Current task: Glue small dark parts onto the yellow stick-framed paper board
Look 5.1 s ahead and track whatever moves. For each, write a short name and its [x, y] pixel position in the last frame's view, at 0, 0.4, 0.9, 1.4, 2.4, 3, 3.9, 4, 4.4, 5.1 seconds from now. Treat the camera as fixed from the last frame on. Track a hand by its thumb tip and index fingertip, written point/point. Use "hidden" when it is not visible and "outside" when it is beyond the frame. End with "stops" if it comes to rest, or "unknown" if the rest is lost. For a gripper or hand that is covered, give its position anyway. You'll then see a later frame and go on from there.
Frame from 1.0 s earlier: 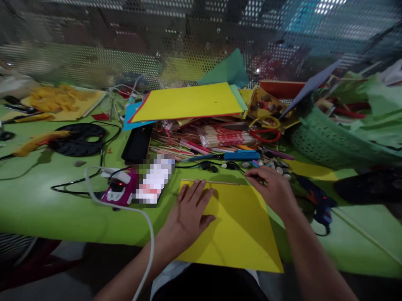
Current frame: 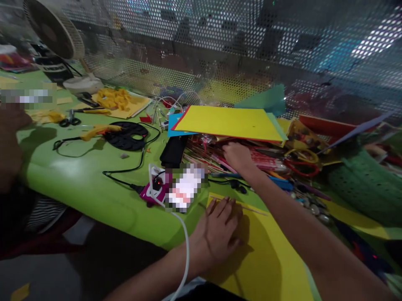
thin wooden stick: hidden hidden [309, 194] [347, 284] [280, 256] [274, 255] [275, 254] [276, 255] [279, 254] [278, 246]
left hand: [244, 243]/[242, 212] [243, 241]/[241, 213] [245, 250]/[249, 228] [244, 241]/[246, 221] [251, 234]/[250, 207] [254, 238]/[248, 204] [251, 232]/[248, 202] [251, 232]/[248, 202] unknown
right hand: [224, 151]/[224, 153] [217, 149]/[216, 148] [347, 201]/[364, 199] outside [300, 297]/[294, 280] [274, 271]/[271, 244] [278, 271]/[272, 244] [278, 270]/[272, 245] [283, 271]/[274, 246] [282, 262]/[272, 239]

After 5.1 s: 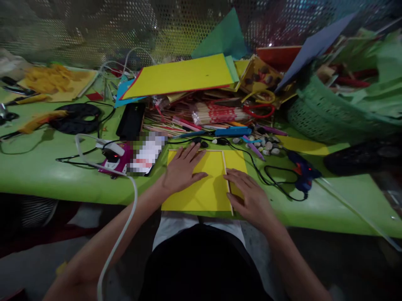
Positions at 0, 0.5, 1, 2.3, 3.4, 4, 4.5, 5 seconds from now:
teal marker pen: [190, 134] [190, 134] [190, 134] hidden [248, 172] [292, 160] [246, 149] [241, 151]
right hand: [231, 192]/[224, 178] [230, 194]/[223, 179] [229, 195]/[223, 179] [238, 191]/[235, 178] [254, 170]/[247, 168] [309, 153]/[298, 154] [245, 145]/[243, 146] [239, 146]/[240, 149]

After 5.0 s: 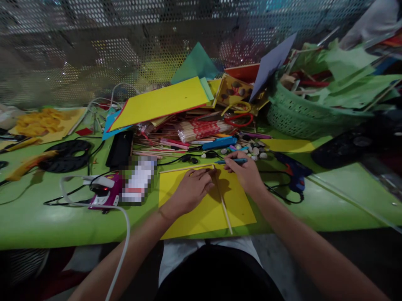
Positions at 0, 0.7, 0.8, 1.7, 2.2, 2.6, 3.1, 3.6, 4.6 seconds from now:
teal marker pen: [231, 161] [230, 161] [230, 162] [231, 163] [231, 164] [231, 165] [233, 169] [233, 167] [238, 183]
left hand: [213, 185]/[212, 184] [213, 185]/[213, 184] [213, 185]/[213, 184] [213, 184]/[213, 184] [212, 185]/[212, 185] [212, 185]/[212, 184] [213, 184]/[215, 179] [213, 185]/[214, 182] [213, 184]/[218, 172]
right hand: [225, 159]/[228, 161] [225, 159]/[225, 161] [225, 159]/[226, 161] [226, 160]/[227, 163] [227, 161]/[229, 164] [228, 162]/[229, 166] [229, 166]/[231, 169] [229, 164]/[231, 167] [234, 181]/[236, 185]

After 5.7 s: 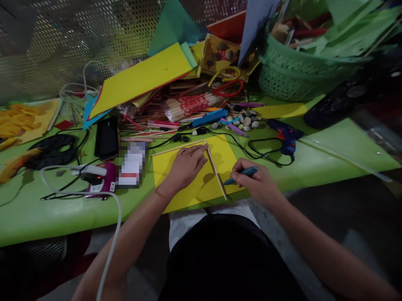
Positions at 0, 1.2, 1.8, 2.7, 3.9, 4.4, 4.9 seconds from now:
thin wooden stick: [179, 149] [179, 149] [179, 149] [179, 149] [183, 148] [178, 137] hidden
thin wooden stick: [216, 171] [216, 171] [216, 171] [216, 171] [218, 165] [224, 161] [201, 128]
teal marker pen: [240, 176] [251, 161] [221, 144] [210, 158] [153, 131] [151, 131] [152, 128]
left hand: [206, 159]/[209, 147] [206, 159]/[205, 157] [198, 155]/[201, 153] [207, 164]/[207, 161] [176, 150]/[175, 147] [168, 145]/[168, 145] [159, 142]/[160, 135]
right hand: [233, 174]/[236, 178] [244, 158]/[245, 160] [220, 142]/[221, 144] [224, 143]/[219, 153] [242, 184]/[234, 181] [250, 176]/[242, 173] [226, 138]/[219, 134]

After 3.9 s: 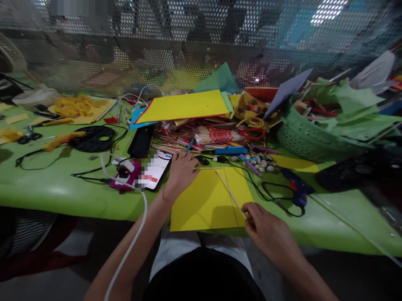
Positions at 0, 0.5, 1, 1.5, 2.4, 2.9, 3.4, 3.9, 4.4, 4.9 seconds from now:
yellow paper sheet: [210, 199] [212, 199] [214, 199] [213, 200] [202, 205] [217, 173] [218, 168] [217, 165] [219, 169] [219, 169]
thin wooden stick: [204, 168] [203, 158] hidden hidden hidden hidden hidden hidden hidden hidden
thin wooden stick: [231, 194] [237, 192] [224, 156] [216, 146] hidden hidden hidden hidden hidden hidden
red-handled scissors: [249, 131] [249, 131] [249, 131] [249, 131] [249, 131] [255, 128] [307, 176] [310, 205] [296, 203] [293, 202]
left hand: [199, 168]/[198, 166] [192, 162]/[193, 162] [186, 157]/[189, 152] [206, 178]/[200, 166] [201, 171]/[200, 171] [199, 151]/[197, 153] [196, 151]/[194, 151] stops
right hand: [252, 220]/[245, 214] [262, 214]/[254, 208] [246, 172]/[240, 167] [232, 154]/[225, 150] [257, 136]/[251, 127] [260, 133]/[253, 119] [303, 184]/[293, 166] [296, 209]/[281, 188] [286, 207]/[272, 189] [285, 208]/[269, 189]

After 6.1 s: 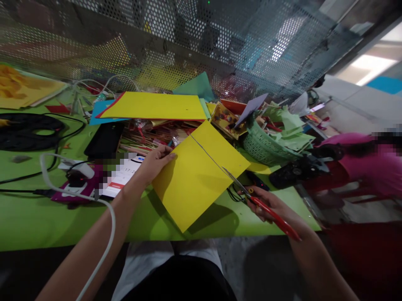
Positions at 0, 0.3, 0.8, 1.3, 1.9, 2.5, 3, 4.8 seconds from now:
yellow paper sheet: [199, 175] [198, 174] [198, 175] [199, 176] [198, 177] [198, 176] [198, 178] [198, 183]
red-handled scissors: [258, 201] [255, 201] [255, 202] [255, 202] [255, 202] [253, 201] [252, 202] [249, 201]
right hand: [253, 208]/[241, 193] [250, 209]/[241, 194] [249, 208]/[240, 193] [248, 208]/[241, 194] [248, 210]/[241, 196] [247, 207]/[239, 193] [252, 207]/[242, 199] [241, 205]/[234, 196]

